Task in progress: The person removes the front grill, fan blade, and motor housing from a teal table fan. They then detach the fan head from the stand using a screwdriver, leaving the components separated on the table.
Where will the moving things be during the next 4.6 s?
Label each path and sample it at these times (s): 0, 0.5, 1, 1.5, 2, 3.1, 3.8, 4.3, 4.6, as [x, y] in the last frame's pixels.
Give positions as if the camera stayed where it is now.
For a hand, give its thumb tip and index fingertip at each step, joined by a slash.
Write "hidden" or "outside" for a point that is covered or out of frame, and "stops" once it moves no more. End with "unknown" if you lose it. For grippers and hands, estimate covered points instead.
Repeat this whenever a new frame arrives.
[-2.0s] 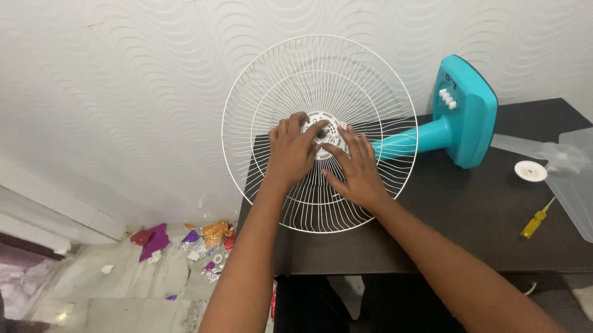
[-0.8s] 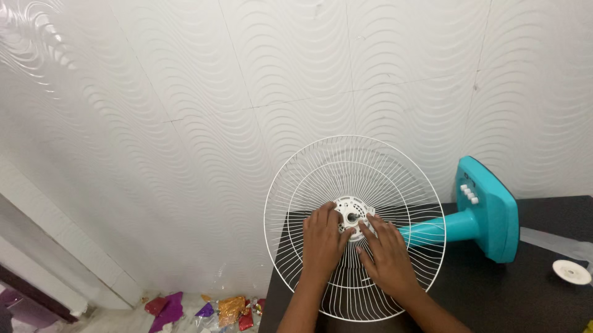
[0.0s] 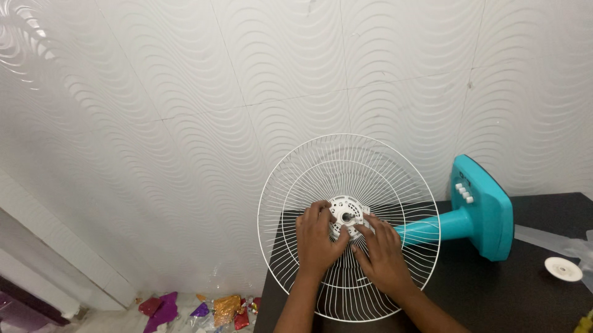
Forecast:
left hand: [345, 227]/[333, 223] [340, 230]/[342, 204] [339, 231]/[334, 217] [340, 231]/[344, 206] [339, 230]/[333, 211] [338, 232]/[332, 214] [344, 229]/[343, 205] [341, 230]/[333, 215] [343, 229]/[340, 205]

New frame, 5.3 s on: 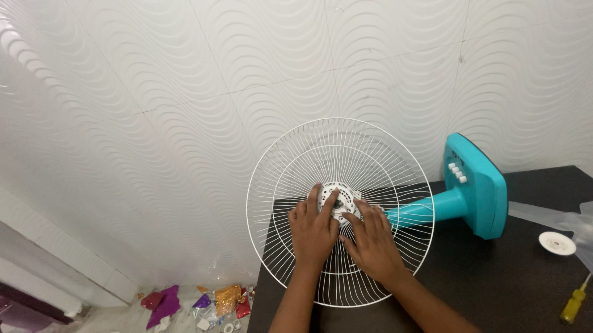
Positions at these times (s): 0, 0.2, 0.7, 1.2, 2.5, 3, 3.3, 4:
left hand: [333, 214]/[332, 190] [332, 214]/[333, 189] [331, 215]/[320, 203] [334, 213]/[335, 188] [333, 215]/[323, 204] [334, 214]/[333, 190] [331, 215]/[321, 205] [333, 214]/[332, 187]

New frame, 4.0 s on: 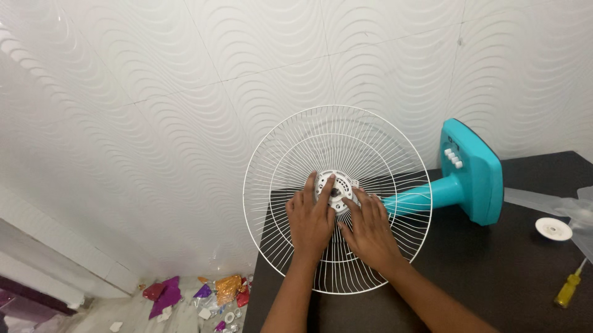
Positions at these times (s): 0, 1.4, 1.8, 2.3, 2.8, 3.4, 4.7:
white wire fan grille: [337, 195] [338, 196] [338, 196] [339, 198] [339, 197] [338, 197] [337, 207]
white plastic lock nut: [335, 192] [337, 194] [336, 192] [336, 194] [337, 193] [335, 194] [337, 208]
left hand: [330, 204]/[329, 177] [331, 203]/[322, 196] [332, 204]/[333, 178] [332, 202]/[321, 190] [332, 204]/[325, 197] [330, 203]/[322, 190] [330, 213]/[323, 201]

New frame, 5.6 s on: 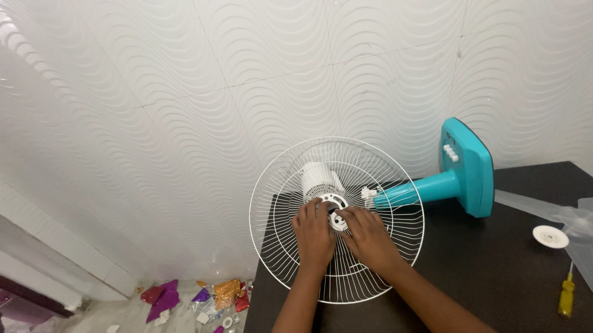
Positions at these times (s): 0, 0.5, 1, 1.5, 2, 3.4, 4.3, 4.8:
white wire fan grille: [335, 215] [333, 214] [340, 220] [370, 253] [378, 281] [379, 294] [383, 296] [378, 294]
white plastic lock nut: [338, 220] [337, 219] [345, 225] [376, 260] [381, 286] hidden hidden [378, 299]
round white plastic cap: [550, 237] [550, 237] [550, 237] [550, 237] [550, 235] hidden [415, 293] [412, 290]
translucent three-wing fan blade: [578, 220] [578, 220] [578, 220] [578, 220] [578, 220] [578, 220] outside [388, 251]
left hand: [327, 220]/[328, 203] [270, 225]/[248, 207] [263, 246]/[279, 241] [278, 271]/[296, 266] [278, 282]/[297, 281] [414, 309]/[412, 285] [413, 324]/[407, 286] [288, 270]/[293, 259]
right hand: [340, 234]/[338, 211] [341, 234]/[339, 212] [349, 238]/[352, 228] [384, 283]/[379, 260] [536, 240]/[549, 221] [506, 263]/[509, 257] outside [440, 276]/[435, 259]

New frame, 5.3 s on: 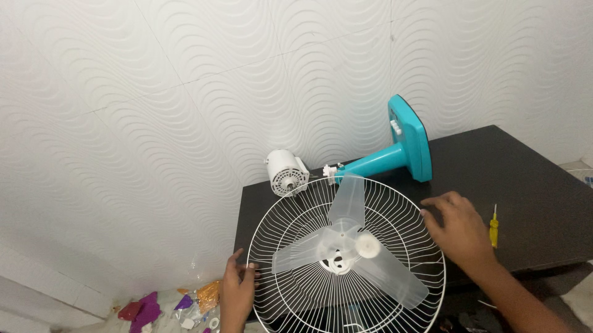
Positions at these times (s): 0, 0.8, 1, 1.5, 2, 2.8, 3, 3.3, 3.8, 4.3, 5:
white wire fan grille: [339, 256] [368, 268] [392, 275] [549, 268] [537, 195] [511, 188] stops
white plastic lock nut: [340, 262] [364, 275] [385, 287] [546, 278] [521, 187] [507, 181] stops
round white plastic cap: [368, 246] [398, 258] [425, 279] outside [550, 196] [523, 190] stops
translucent three-wing fan blade: [341, 243] [363, 255] [382, 261] [540, 250] [534, 178] [517, 175] stops
yellow-handled screwdriver: [494, 230] [540, 290] [554, 307] hidden hidden hidden hidden hidden hidden hidden hidden
white fan motor housing: [286, 173] [286, 173] [286, 173] [286, 173] [286, 173] [286, 173] [284, 170] [289, 172] [283, 187] stops
teal fan stand with base: [401, 154] [401, 154] [401, 154] [401, 154] [401, 154] [401, 154] [401, 154] [401, 154] [388, 152] [386, 161] [390, 163]
left hand: [252, 263]/[243, 251] [270, 264]/[274, 262] [284, 263]/[290, 263] [390, 240]/[389, 234] [351, 254]/[350, 247] [291, 203]/[304, 204] [292, 191]/[301, 196] [293, 195]/[300, 201] [286, 223]/[294, 229] [284, 222]/[293, 233] [278, 222]/[288, 233]
right hand: [423, 214]/[428, 204] [467, 224]/[456, 246] [490, 236]/[485, 249] outside [582, 215]/outside [526, 202]/[551, 201] [500, 200]/[521, 194] [437, 190]/[457, 167] [396, 173]/[415, 166] [405, 180]/[420, 171] [411, 184]/[427, 175]

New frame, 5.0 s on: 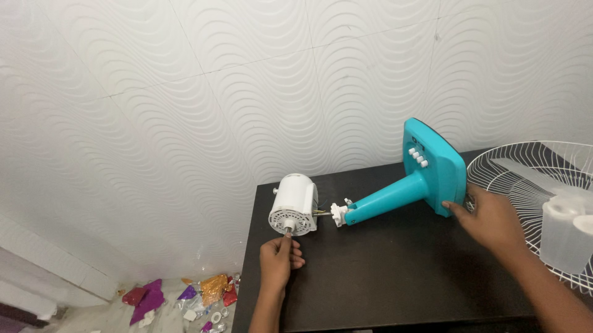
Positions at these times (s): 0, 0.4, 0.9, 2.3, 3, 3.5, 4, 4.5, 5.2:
teal fan stand with base: [423, 182] [420, 184] [421, 183] [428, 191] [401, 186] [404, 195] [399, 198] [382, 172] [393, 175]
left hand: [288, 234]/[299, 247] [291, 231]/[303, 242] [294, 232]/[303, 244] [296, 238]/[293, 232] [299, 238]/[290, 232] [340, 246]/[326, 229] [331, 242]/[312, 218] [331, 239]/[314, 213] [344, 248]/[335, 215]
right hand: [444, 206]/[463, 196] [441, 208]/[462, 197] [450, 204]/[480, 181] [368, 221]/[388, 194] [366, 233]/[378, 205] [357, 240]/[370, 210] [358, 230]/[359, 209] [361, 233]/[370, 193] [362, 232]/[374, 223]

